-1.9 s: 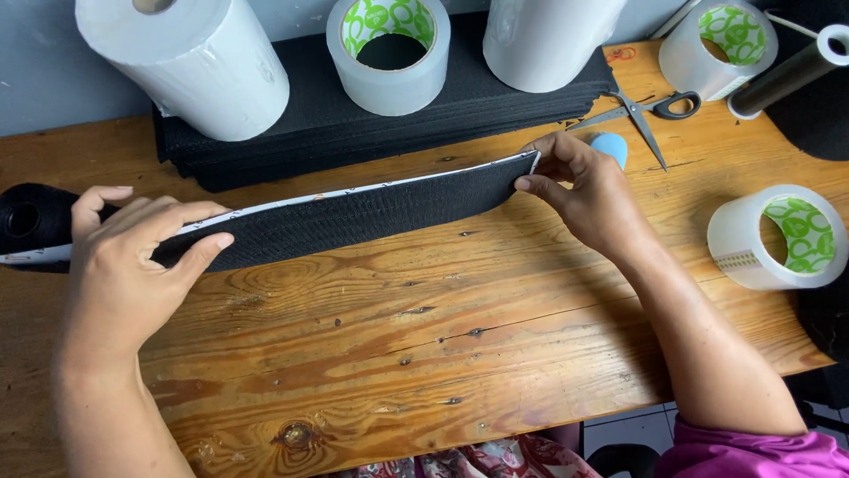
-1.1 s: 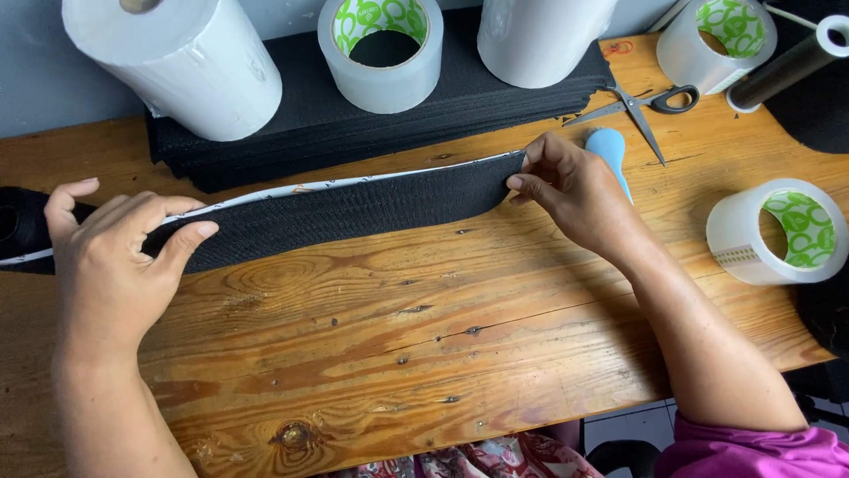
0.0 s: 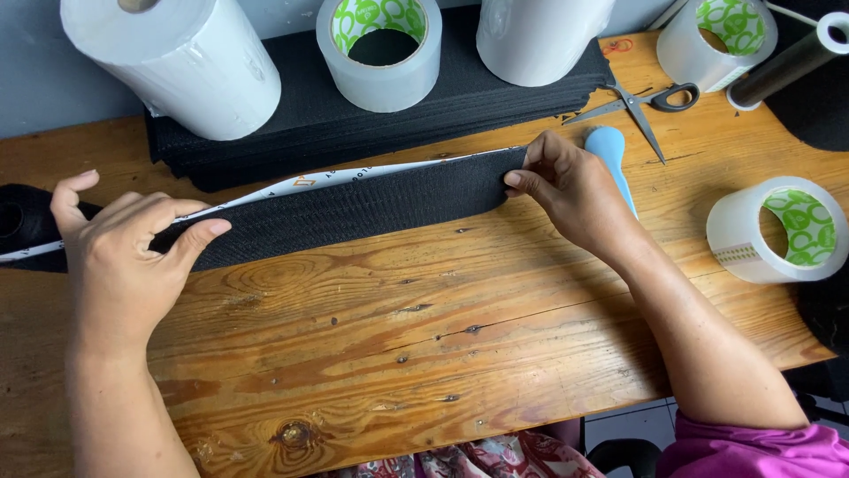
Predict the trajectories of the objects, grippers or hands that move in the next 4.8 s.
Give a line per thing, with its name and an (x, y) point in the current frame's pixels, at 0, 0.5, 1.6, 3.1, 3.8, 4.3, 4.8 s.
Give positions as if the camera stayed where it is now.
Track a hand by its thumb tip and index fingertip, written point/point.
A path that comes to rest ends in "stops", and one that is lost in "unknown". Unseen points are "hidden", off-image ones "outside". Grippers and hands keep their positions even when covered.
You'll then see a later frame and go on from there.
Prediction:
black fabric strip with rolled end: (329, 215) (325, 220) (337, 220) (332, 218) (343, 228) (333, 231) (325, 236)
left hand: (229, 219)/(200, 226) (240, 232)/(216, 226) (237, 235)/(223, 225) (240, 227)/(222, 222) (237, 248)/(226, 237) (238, 239)/(229, 231) (237, 236)/(227, 233)
right hand: (508, 175)/(527, 180) (523, 171)/(547, 174) (554, 169)/(576, 166) (547, 161)/(567, 159) (566, 160)/(574, 165) (563, 184)/(550, 142) (545, 216)/(537, 158)

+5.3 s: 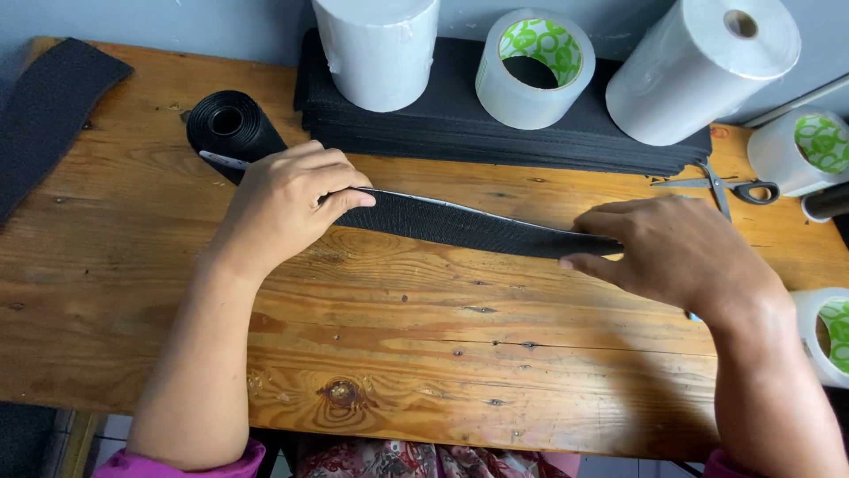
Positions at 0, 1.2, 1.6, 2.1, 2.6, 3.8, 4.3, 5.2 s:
black fabric strip with rolled end: (424, 220) (416, 255) (418, 269) (437, 257) (431, 250) (374, 239) (395, 235) (400, 236)
left hand: (374, 196)/(365, 191) (258, 133)/(240, 82) (219, 234)/(221, 179) (270, 261)/(245, 198) (238, 224)/(225, 184) (468, 268)/(496, 221) (464, 338)/(506, 233) (475, 318)/(507, 234)
right hand: (572, 260)/(581, 235) (515, 261)/(458, 234) (514, 295)/(465, 259) (524, 293)/(487, 264) (509, 297)/(487, 261) (486, 293)/(469, 263) (477, 314)/(488, 255) (616, 258)/(636, 241)

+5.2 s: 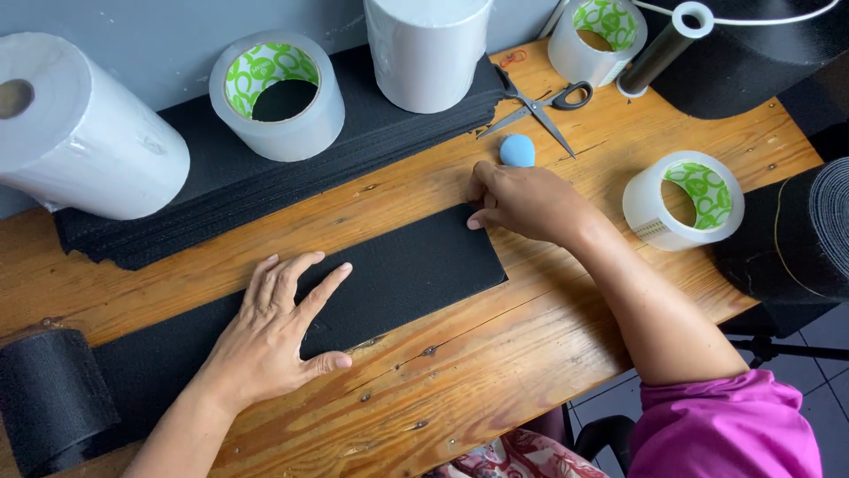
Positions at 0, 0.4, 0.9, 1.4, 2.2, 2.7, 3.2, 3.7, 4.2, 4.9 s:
left hand: (353, 363)/(346, 266) (343, 349)/(338, 265) (335, 347)/(332, 265) (335, 346)/(331, 263) (398, 329)/(411, 265) (389, 329)/(405, 267) (386, 330)/(403, 267) (387, 327)/(402, 268) (387, 328)/(403, 266) (416, 317)/(431, 274)
right hand: (474, 224)/(485, 199) (468, 220)/(471, 204) (467, 209)/(464, 206) (463, 212)/(464, 202) (460, 214)/(460, 205) (460, 202)/(458, 210) (458, 202)/(459, 211) (455, 201)/(452, 207) (450, 212)/(452, 206) (453, 216)/(449, 217)

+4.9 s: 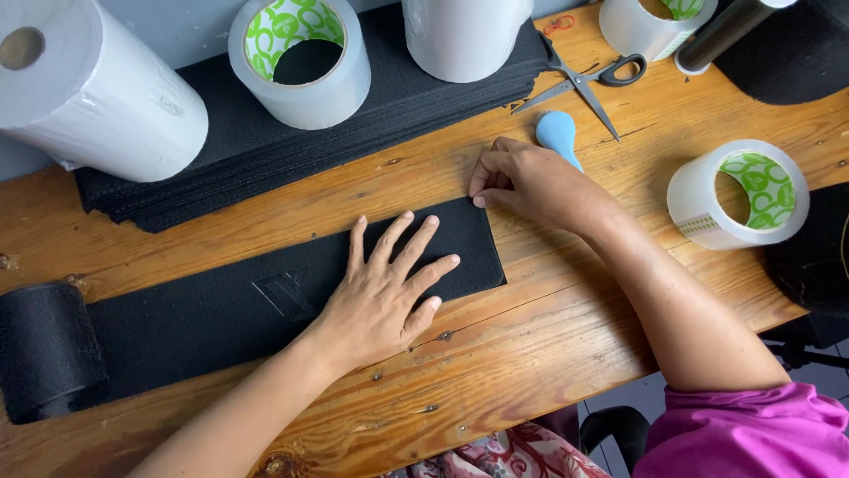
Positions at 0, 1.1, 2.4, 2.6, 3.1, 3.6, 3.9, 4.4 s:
left hand: (437, 302)/(455, 258) (461, 295)/(490, 246) stops
right hand: (482, 198)/(477, 199) (485, 196)/(476, 194) (486, 195)/(477, 193) (486, 194)/(478, 193) (487, 193)/(478, 194) (486, 194)/(478, 193) (487, 188)/(476, 191) (487, 180)/(480, 190)

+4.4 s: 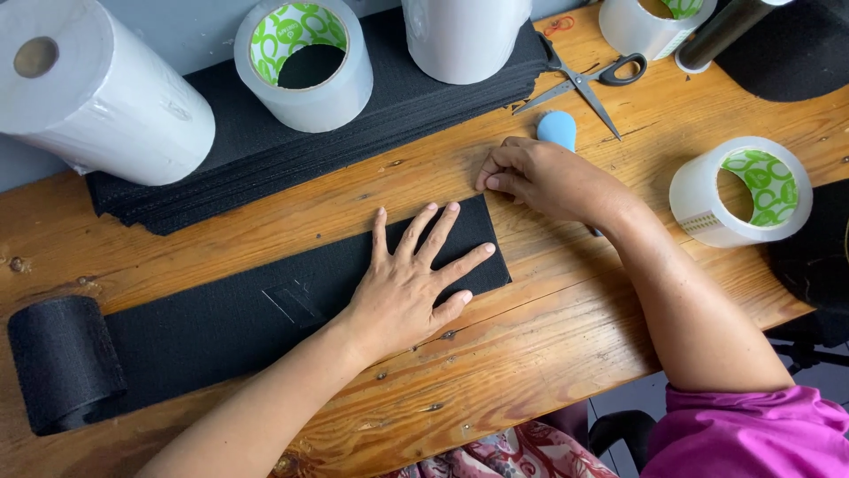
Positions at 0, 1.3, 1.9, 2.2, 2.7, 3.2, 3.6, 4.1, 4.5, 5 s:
black fabric strip with rolled end: (263, 312) (264, 312) (262, 315) (262, 315) (262, 316) (272, 307) (285, 298) (287, 294) (280, 307) (289, 293)
right hand: (489, 179)/(483, 190) (499, 197)/(490, 191) (487, 200)/(490, 192) (483, 199)/(491, 190) (491, 182)/(499, 188) (513, 300)/(501, 291) (487, 208)/(483, 179) (480, 207)/(507, 218) (483, 209)/(488, 202) (486, 200)/(505, 194)

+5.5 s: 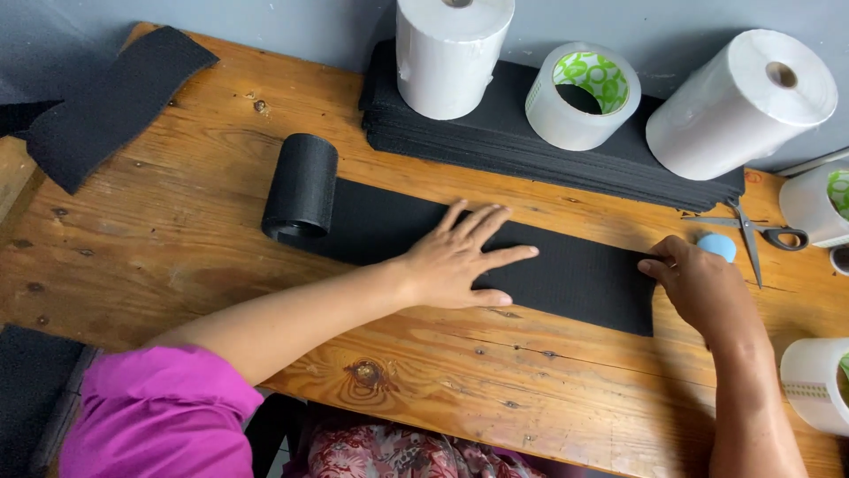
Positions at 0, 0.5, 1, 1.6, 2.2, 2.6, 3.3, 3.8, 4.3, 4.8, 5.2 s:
black fabric strip with rolled end: (424, 239) (455, 245) (463, 246) (451, 248) (452, 246) (458, 244) (453, 243) stops
left hand: (511, 301)/(537, 249) (410, 273)/(428, 206) (325, 252)/(346, 188) (418, 247)/(439, 189) (585, 319)/(617, 284) stops
right hand: (646, 265)/(661, 266) (658, 267)/(670, 268) (675, 263)/(686, 266) (661, 263)/(671, 263) (656, 263)/(663, 259) (737, 256)/(747, 248) (714, 266)/(717, 253) (655, 267)/(663, 268) (651, 266)/(663, 257) stops

